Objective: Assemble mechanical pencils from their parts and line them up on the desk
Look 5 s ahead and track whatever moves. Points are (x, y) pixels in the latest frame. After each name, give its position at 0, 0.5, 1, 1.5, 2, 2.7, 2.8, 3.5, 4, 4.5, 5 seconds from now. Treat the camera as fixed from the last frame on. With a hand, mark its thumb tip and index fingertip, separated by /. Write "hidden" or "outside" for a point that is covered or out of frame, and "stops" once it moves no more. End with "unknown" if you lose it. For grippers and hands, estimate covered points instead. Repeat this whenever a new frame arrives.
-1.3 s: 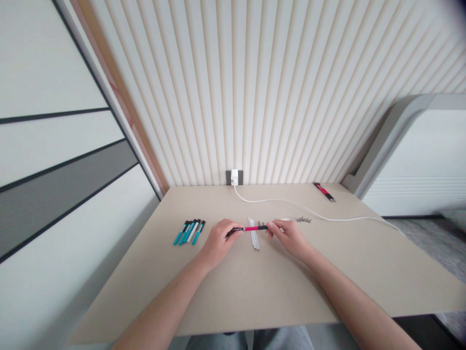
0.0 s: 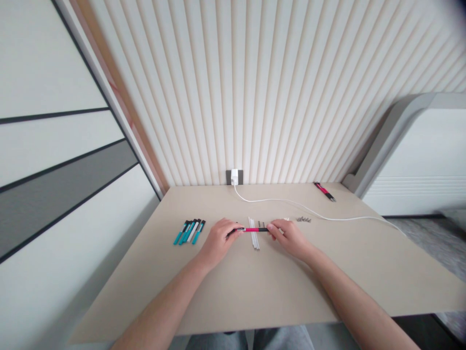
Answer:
silver pencil tip: hidden hidden hidden (303, 218) (282, 214) (270, 223) stops
right hand: (269, 225)/(271, 239) (269, 229)/(264, 226) (274, 224)/(269, 223) (299, 219)/(298, 217) (286, 213)/(284, 214) (273, 224)/(271, 223) (272, 226)/(269, 224) (270, 228)/(266, 223) stops

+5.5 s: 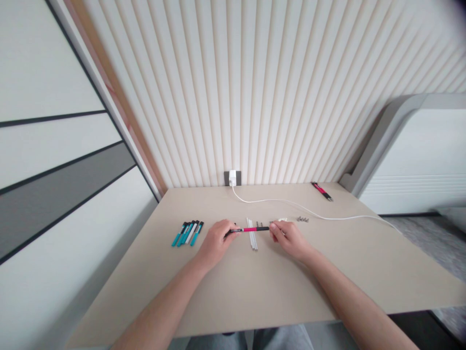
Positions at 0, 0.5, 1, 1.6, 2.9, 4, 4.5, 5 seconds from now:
left hand: (238, 233)/(238, 232) (238, 233)/(237, 232) (237, 233)/(238, 232) (238, 229)/(237, 225) (252, 227)/(258, 227) (257, 231)/(261, 224) (259, 235)/(263, 235) (260, 235)/(263, 226)
right hand: (271, 225)/(272, 240) (271, 229)/(268, 231) (270, 229)/(267, 234) (268, 229)/(270, 241) (250, 217)/(246, 223) (253, 225)/(251, 206) (254, 226)/(257, 198) (251, 229)/(252, 203)

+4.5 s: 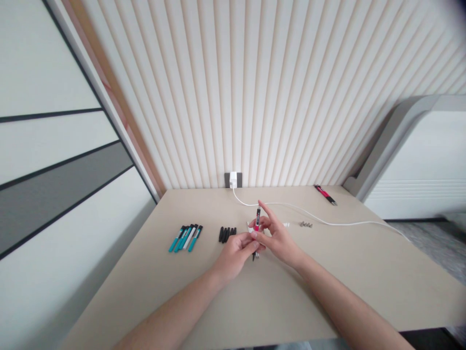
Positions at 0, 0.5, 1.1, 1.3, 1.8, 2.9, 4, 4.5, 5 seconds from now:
pink and black mechanical pencil: (256, 231) (256, 232) (255, 225) (285, 195) (322, 193) stops
left hand: (260, 242)/(265, 242) (261, 243)/(265, 232) (257, 237)/(260, 230) (254, 239)/(258, 235) (260, 253)/(268, 253) (261, 257)/(268, 258) (236, 245)/(238, 229) (234, 241)/(241, 229) (238, 243)/(241, 226)
right hand: (255, 232)/(259, 202) (252, 235)/(253, 207) (255, 228)/(251, 229) (284, 197)/(279, 195) (324, 199)/(325, 202) (330, 201)/(329, 205) (271, 222)/(266, 222) (267, 224)/(261, 224) (267, 224)/(262, 225)

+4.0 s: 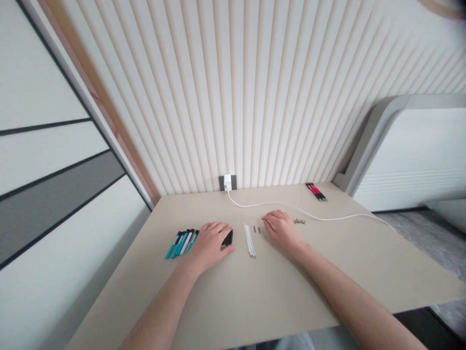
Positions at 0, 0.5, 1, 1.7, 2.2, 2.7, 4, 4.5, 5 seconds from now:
black pencil grip section: (230, 237) (230, 237) (233, 236) (248, 235) (247, 235) (248, 233) (246, 231) (247, 231) (246, 234)
left hand: (233, 247)/(235, 231) (231, 243)/(238, 231) (235, 245)/(237, 228) (250, 248)/(249, 225) (246, 243)/(251, 227) (243, 239)/(250, 231) (243, 237)/(244, 234) (243, 238)/(244, 235) (245, 240)/(246, 238)
right hand: (267, 222)/(262, 222) (263, 224)/(257, 225) (263, 225)/(258, 225) (250, 237)/(247, 240) (249, 237)/(246, 241) (254, 228)/(252, 231) (255, 230)/(253, 231) (256, 230)/(254, 230) (255, 233)/(255, 235)

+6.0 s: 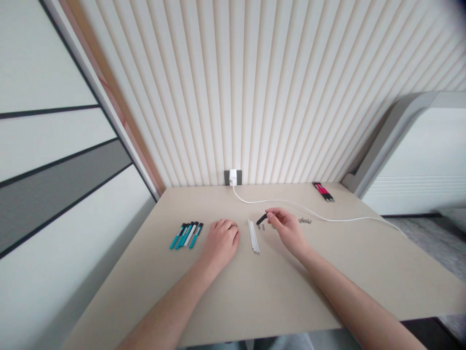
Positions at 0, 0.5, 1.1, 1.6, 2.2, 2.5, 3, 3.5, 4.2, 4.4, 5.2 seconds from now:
black pencil grip section: (261, 220) (249, 234) (243, 228) (244, 227) (245, 227) (245, 228) (248, 229) (253, 234) stops
thin white refill tube: (256, 236) (256, 237) (257, 239) (258, 238) (262, 233) (263, 232) (261, 216) (268, 215) (265, 217) (257, 225) (260, 227)
left hand: (238, 233)/(241, 235) (251, 238)/(253, 236) (244, 232)/(246, 229) (245, 233)/(246, 230) (245, 233)/(247, 230) (245, 233)/(248, 231) (250, 236)/(253, 233) (255, 241)/(258, 239) stops
right hand: (269, 214)/(265, 213) (256, 229)/(252, 230) (259, 239)/(257, 240) (258, 238)/(259, 235) (268, 235)/(268, 240) (267, 233)/(268, 238) (264, 220)/(260, 215) (270, 215)/(267, 215) (265, 219)/(262, 219) (260, 225)/(256, 222) (265, 219)/(262, 218)

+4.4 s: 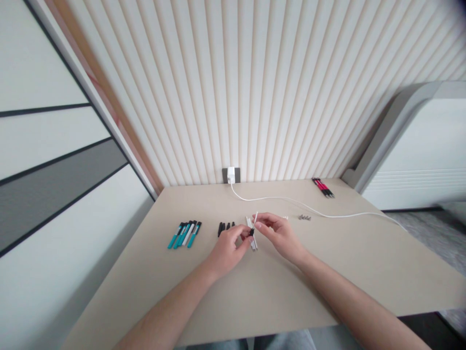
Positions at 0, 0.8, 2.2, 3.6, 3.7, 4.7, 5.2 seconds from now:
thin white refill tube: (254, 224) (257, 225) (266, 238) (266, 238) (266, 238) (265, 232) (260, 214)
small metal spring: hidden hidden (264, 222) (252, 225) hidden hidden hidden
right hand: (258, 224)/(253, 220) (263, 217)/(259, 216) (267, 222)/(265, 224) (255, 228)/(251, 223) (259, 222)/(255, 211) (270, 231)/(269, 235) (264, 217)/(260, 214)

